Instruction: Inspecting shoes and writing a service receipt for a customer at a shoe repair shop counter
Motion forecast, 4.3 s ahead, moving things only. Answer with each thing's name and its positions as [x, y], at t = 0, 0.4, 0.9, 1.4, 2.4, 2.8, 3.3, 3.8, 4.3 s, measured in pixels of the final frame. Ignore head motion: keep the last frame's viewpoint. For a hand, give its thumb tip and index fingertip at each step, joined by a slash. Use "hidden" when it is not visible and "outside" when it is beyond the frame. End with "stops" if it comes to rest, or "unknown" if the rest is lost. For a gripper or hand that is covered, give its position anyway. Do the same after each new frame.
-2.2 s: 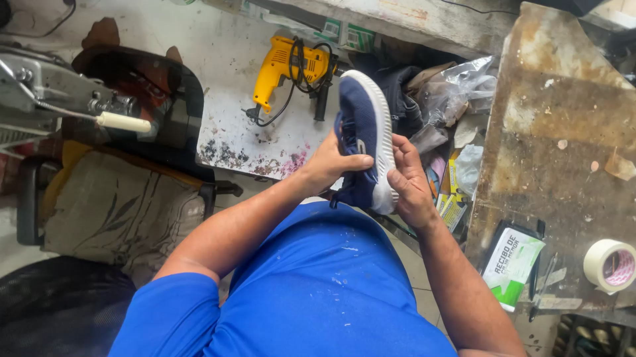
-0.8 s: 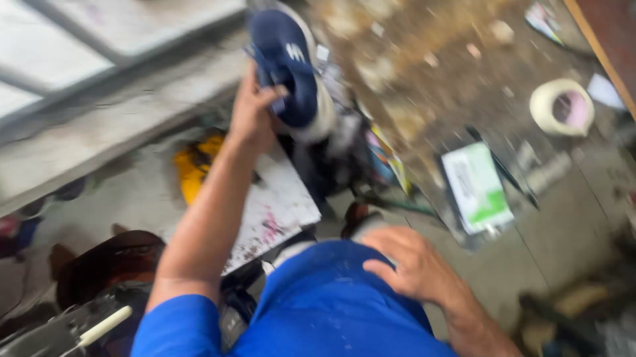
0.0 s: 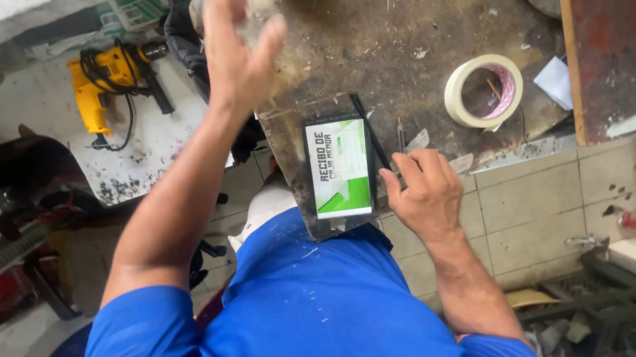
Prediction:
green and white receipt book: [339, 167] [339, 167] [363, 147] [356, 150] [323, 175] [338, 206] [338, 189] [339, 185] [345, 185]
clear ballpoint pen with black cap: [401, 139] [425, 108] [428, 104] [490, 135] [366, 174] [360, 213] [379, 182] [377, 177] [467, 108]
black pen: [371, 134] [386, 101] [424, 135] stops
roll of masking tape: [484, 91] [484, 91] [484, 91] [484, 91] [484, 91] [484, 91] [484, 91] [484, 91] [494, 79]
right hand: [380, 170]/[395, 158] [416, 131]/[423, 124] [440, 132]/[434, 123] [492, 128]/[482, 119] [334, 199]/[340, 170] [334, 234]/[338, 214] [352, 215]/[346, 179] [346, 188]/[354, 177] [439, 113]/[450, 100]

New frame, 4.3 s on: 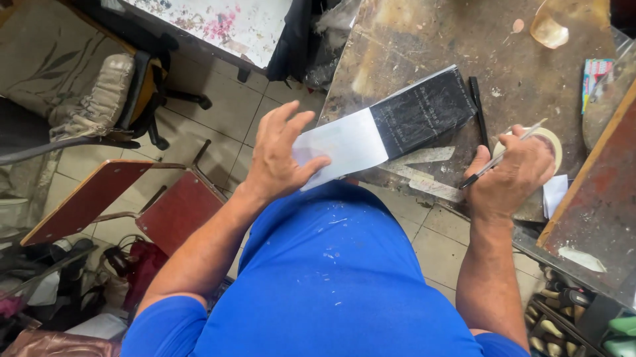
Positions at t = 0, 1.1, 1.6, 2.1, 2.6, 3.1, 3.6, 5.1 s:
green and white receipt book: [376, 134] [386, 111] [380, 111] [393, 122] [380, 132] [381, 119] [388, 117] [377, 117]
clear ballpoint pen with black cap: [502, 155] [506, 136] [488, 148] [483, 154] [387, 179] [437, 147] [458, 145] [432, 192]
roll of masking tape: [532, 152] [547, 157] [538, 161] stops
left hand: [333, 158]/[308, 111] [382, 157]/[381, 135] [403, 129]/[404, 113] [407, 116]/[388, 126] [314, 160]/[302, 158] [389, 151]/[401, 131] [402, 146]/[384, 132] [380, 164]/[380, 138]
right hand: [481, 142]/[497, 139] [488, 125]/[502, 123] [471, 134]/[485, 133] [467, 138]/[479, 138] [364, 171]/[378, 153] [410, 141]/[430, 128] [435, 134]/[454, 127] [417, 154]/[433, 147]

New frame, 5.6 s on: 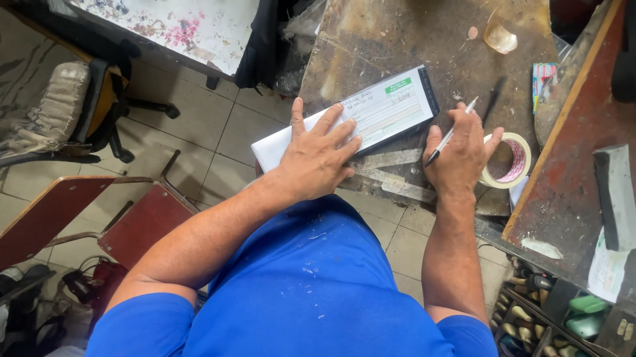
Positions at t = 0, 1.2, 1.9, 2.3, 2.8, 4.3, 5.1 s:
green and white receipt book: [353, 119] [343, 118] [343, 111] [346, 114] [329, 131] [296, 52] [296, 52]
clear ballpoint pen with black cap: [450, 132] [412, 130] [409, 135] [404, 129] [402, 142] hidden [436, 167]
black pen: [492, 102] [487, 122] stops
left hand: [351, 170]/[356, 141] [343, 181]/[355, 144] [342, 182]/[356, 143] [340, 187]/[357, 144] [294, 178]/[311, 126] outside outside
right hand: [435, 126]/[449, 115] [373, 118]/[378, 121] [374, 120]/[377, 124] [384, 112]/[390, 110] [395, 110]/[403, 99] unknown

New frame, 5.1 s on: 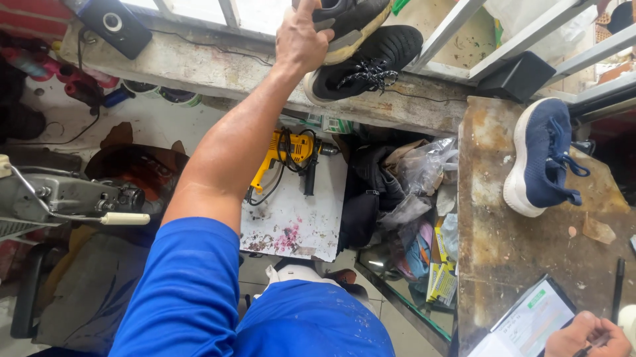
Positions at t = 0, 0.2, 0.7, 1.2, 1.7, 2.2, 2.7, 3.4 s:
clear ballpoint pen with black cap: [588, 347] [590, 350] [529, 291] [486, 249] [445, 279] [417, 292] [414, 291] [388, 302]
black Adidas sneaker: [350, 22] [347, 31] [371, 193] [402, 269] [358, 258] [328, 243] [319, 238] [347, 250]
left hand: [329, 34]/[322, 7] [305, 48]/[298, 35] [293, 205]/[283, 190] [318, 255]/[307, 245] [297, 227]/[296, 211] [306, 192]/[281, 204] [304, 200]/[279, 175] [309, 200]/[301, 189]
right hand: [592, 316]/[603, 325] [594, 319]/[604, 326] [493, 263]/[520, 244] [447, 230]/[459, 215] [401, 274]/[428, 257] [375, 291]/[398, 274] [380, 288]/[401, 270] [358, 295]/[372, 276]

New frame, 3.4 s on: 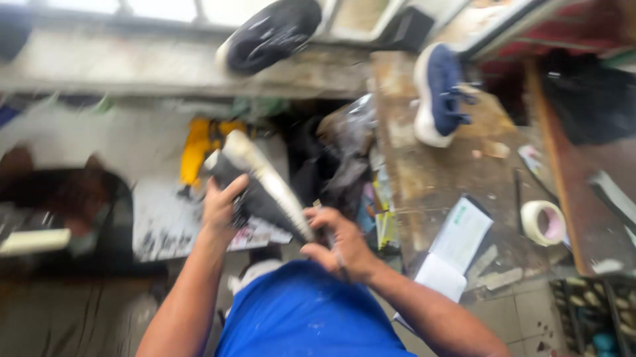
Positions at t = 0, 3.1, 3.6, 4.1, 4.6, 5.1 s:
clear ballpoint pen with black cap: [333, 248] outside outside outside [468, 80] hidden
black Adidas sneaker: [263, 188] hidden hidden [242, 227] [239, 204] [290, 148]
right hand: [304, 249]/[314, 229] outside outside outside [446, 96]/[450, 86] [342, 138]/[303, 156]

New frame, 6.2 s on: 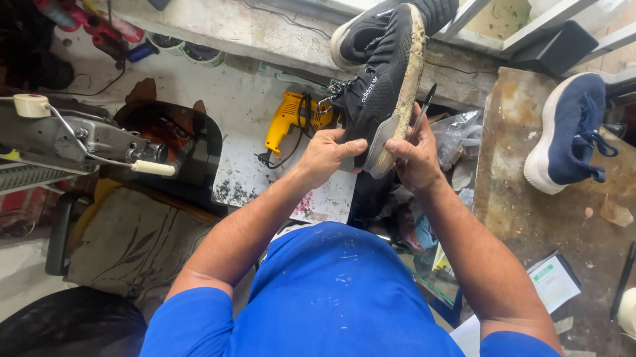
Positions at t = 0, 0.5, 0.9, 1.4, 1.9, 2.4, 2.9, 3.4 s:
clear ballpoint pen with black cap: [422, 111] [409, 120] [406, 122] [440, 111] [414, 110] [407, 141] [523, 204] [535, 237]
black Adidas sneaker: [385, 91] [367, 104] [363, 105] [355, 102] [356, 108] [341, 98] [283, 46] outside
left hand: [370, 142]/[365, 145] [361, 132]/[358, 137] [363, 136]/[359, 141] [354, 141]/[347, 136] [350, 150]/[344, 148] [338, 143]/[329, 142] [287, 90]/[275, 92] [306, 1]/[279, 13]
right hand: [387, 140]/[406, 98] [368, 146]/[390, 109] [368, 147]/[389, 112] [407, 124]/[413, 111] [414, 123]/[414, 113] [416, 149]/[417, 146] [495, 203]/[505, 195] [501, 230]/[512, 222]

